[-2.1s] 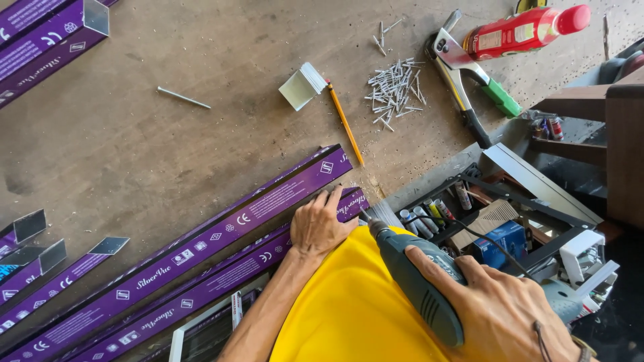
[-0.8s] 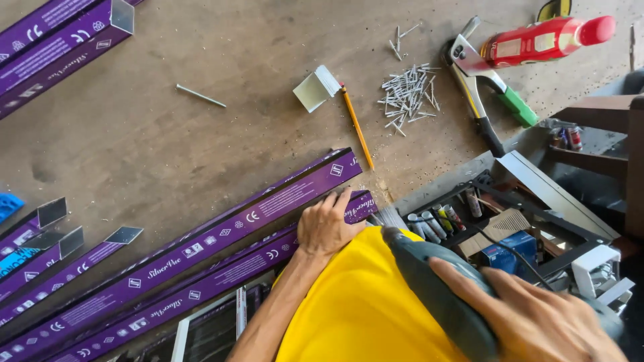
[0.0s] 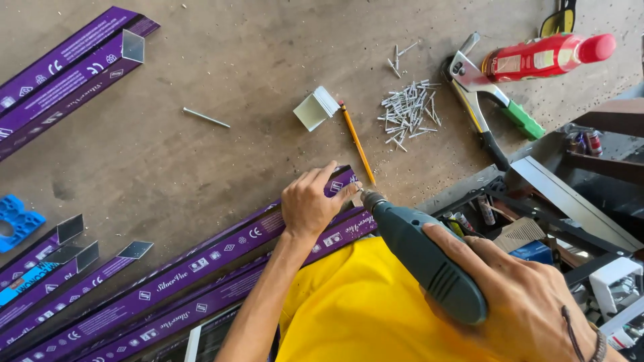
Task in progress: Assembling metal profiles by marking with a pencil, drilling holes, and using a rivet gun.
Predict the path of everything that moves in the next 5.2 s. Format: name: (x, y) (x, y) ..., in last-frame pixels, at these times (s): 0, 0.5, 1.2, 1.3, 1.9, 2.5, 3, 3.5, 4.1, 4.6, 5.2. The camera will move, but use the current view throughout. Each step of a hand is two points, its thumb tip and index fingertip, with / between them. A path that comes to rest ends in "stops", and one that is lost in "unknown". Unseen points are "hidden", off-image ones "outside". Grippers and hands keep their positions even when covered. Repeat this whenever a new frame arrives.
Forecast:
dark teal electric drill: (431, 259) (420, 250) (418, 250) (417, 249) (405, 242) (407, 238) (410, 240) (411, 242) (405, 237) (404, 231) (393, 219)
right hand: (432, 293)/(425, 220) (429, 285)/(417, 211) (424, 287)/(412, 209) (422, 287)/(409, 208) (411, 282)/(390, 201) (415, 279)/(395, 196) (430, 279)/(396, 197) (425, 280)/(388, 204) (424, 273)/(381, 208) (432, 270)/(372, 216) (424, 254)/(366, 211)

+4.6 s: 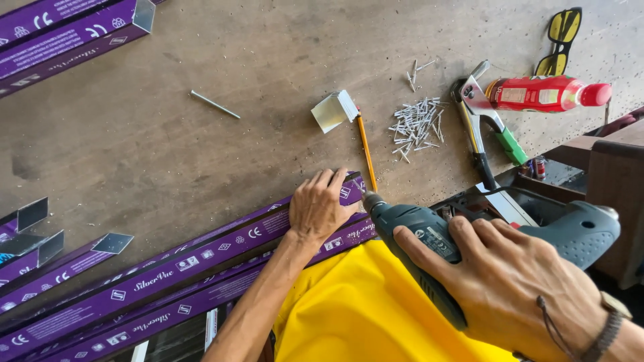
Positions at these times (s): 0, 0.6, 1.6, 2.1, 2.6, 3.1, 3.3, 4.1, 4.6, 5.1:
dark teal electric drill: (428, 244) (418, 231) (441, 271) (438, 273) (430, 267) (429, 263) (432, 264) (427, 263) (420, 242) (593, 259)
long purple metal profile: (186, 265) (178, 280) (191, 273) (188, 274) (181, 271) (177, 271) (178, 271) (182, 268) (185, 269) (199, 295)
left hand: (364, 202)/(345, 168) (361, 202)/(344, 167) (365, 205)/(336, 169) (364, 204)/(337, 169) (354, 205)/(339, 167) (354, 204)/(340, 168) (354, 204)/(340, 167) (356, 201)/(340, 167) (361, 206)/(342, 171) (357, 174)/(345, 166)
right hand: (452, 284)/(398, 228) (444, 268)/(392, 222) (450, 329)/(440, 234) (445, 335)/(437, 233) (444, 318)/(424, 228) (449, 305)/(424, 227) (446, 302)/(425, 227) (439, 303)/(421, 226) (433, 291)/(398, 235) (592, 330)/(589, 285)

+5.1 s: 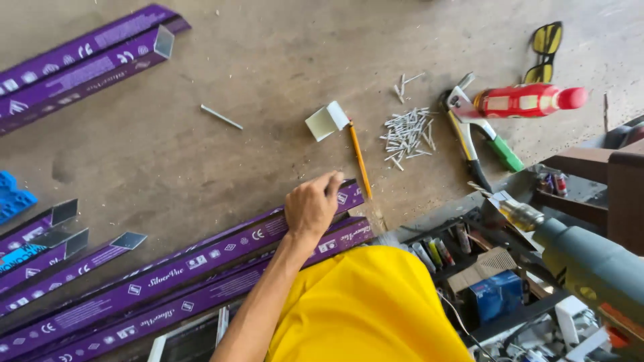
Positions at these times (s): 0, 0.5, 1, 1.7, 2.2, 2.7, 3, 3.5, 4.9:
dark teal electric drill: (594, 266) (588, 152) (598, 92) (601, 107) stops
long purple metal profile: (186, 267) (276, 308) (276, 308) (276, 308) (195, 315) (196, 289) (201, 283) (202, 282) (224, 260)
small metal angle bracket: hidden hidden hidden (398, 161) (369, 188) (363, 185) stops
yellow pencil: (360, 159) (360, 159) (360, 159) (360, 159) (360, 159) (360, 159) (360, 138) (401, 208) (387, 205)
left hand: (346, 180)/(337, 174) (352, 207)/(332, 173) (349, 159)/(352, 148) (419, 192)/(405, 147) (352, 214)/(369, 171) (351, 202)/(374, 173) (353, 201)/(371, 181) (351, 201)/(368, 187) (354, 199)/(365, 183)
right hand: (594, 340)/(591, 294) (567, 171)/(610, 151) (588, 105)/(635, 90) (417, 162)/(394, 156) (373, 179)/(358, 182) (370, 179)/(361, 166) (368, 171)/(372, 163) (389, 187)/(377, 170) (363, 199)/(364, 188)

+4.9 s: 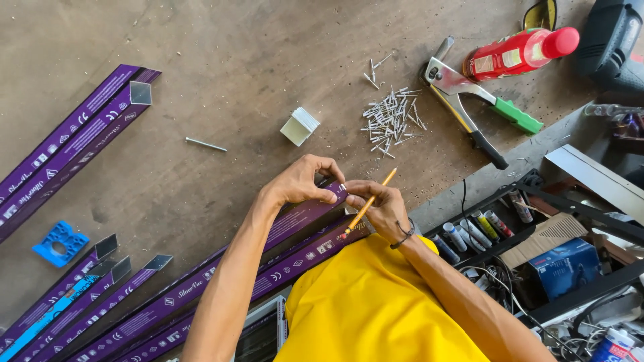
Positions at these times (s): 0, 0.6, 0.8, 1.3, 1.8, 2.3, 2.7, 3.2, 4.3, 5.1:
long purple metal profile: (201, 282) (204, 272) (207, 271) (203, 273) (200, 275) (198, 278) (199, 278) (197, 281) (177, 292) (178, 292)
yellow pencil: (369, 202) (383, 179) (384, 179) (384, 181) (378, 186) (374, 189) (375, 192) (376, 199) (336, 212) (343, 215)
right hand: (343, 200)/(344, 187) (344, 198)/(346, 190) (345, 197)/(347, 190) (346, 196)/(346, 188) (346, 195)/(346, 186) (343, 195)/(341, 180) (344, 197)/(342, 185) (346, 201)/(347, 190) (335, 201)/(335, 200) (335, 207)/(334, 205)

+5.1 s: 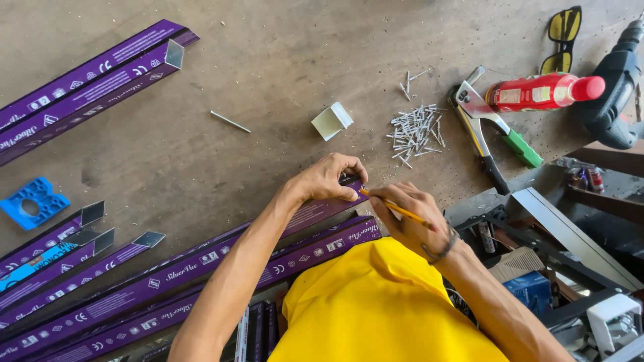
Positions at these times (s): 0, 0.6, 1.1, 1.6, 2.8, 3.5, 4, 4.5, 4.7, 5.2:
dark teal electric drill: (614, 90) (614, 90) (614, 90) (614, 90) (614, 90) (617, 108) outside (562, 251) (518, 310) (457, 312)
long purple metal profile: (186, 269) (189, 270) (189, 271) (189, 269) (229, 270) stops
small metal angle bracket: hidden hidden hidden hidden (377, 160) (354, 270) (371, 257) (382, 233) (381, 239) (377, 245)
yellow pencil: (396, 208) (393, 222) (389, 226) (393, 226) (395, 170) (391, 176) stops
left hand: (357, 199)/(368, 185) (356, 199)/(367, 184) (356, 199)/(367, 184) (357, 199)/(368, 184) (369, 157)/(374, 151) (351, 283)/(339, 258) (379, 267)/(370, 260) (386, 237)/(400, 240) (388, 243)/(398, 248) (385, 244)/(392, 244)
right hand: (370, 202)/(369, 201) (372, 212)/(368, 209) (369, 215)/(366, 212) (375, 217)/(367, 212) (396, 192)/(406, 196) (577, 141)/(632, 97) (615, 138)/outside unknown

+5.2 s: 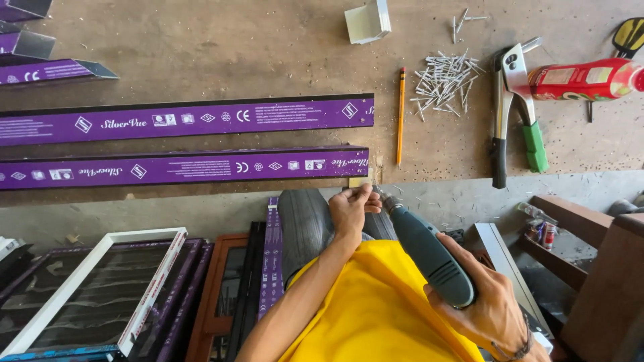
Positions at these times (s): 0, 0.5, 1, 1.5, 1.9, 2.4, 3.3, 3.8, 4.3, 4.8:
dark teal electric drill: (431, 256) (420, 256) (418, 256) (410, 249) (406, 240) (410, 236) (407, 241) stops
right hand: (427, 296)/(442, 236) (417, 300)/(434, 237) (412, 300)/(429, 237) (397, 278)/(417, 217) (401, 270)/(410, 207) (405, 267)/(411, 205) (407, 270)/(409, 207) (412, 282)/(402, 210) (415, 288)/(398, 216) (414, 273)/(398, 210)

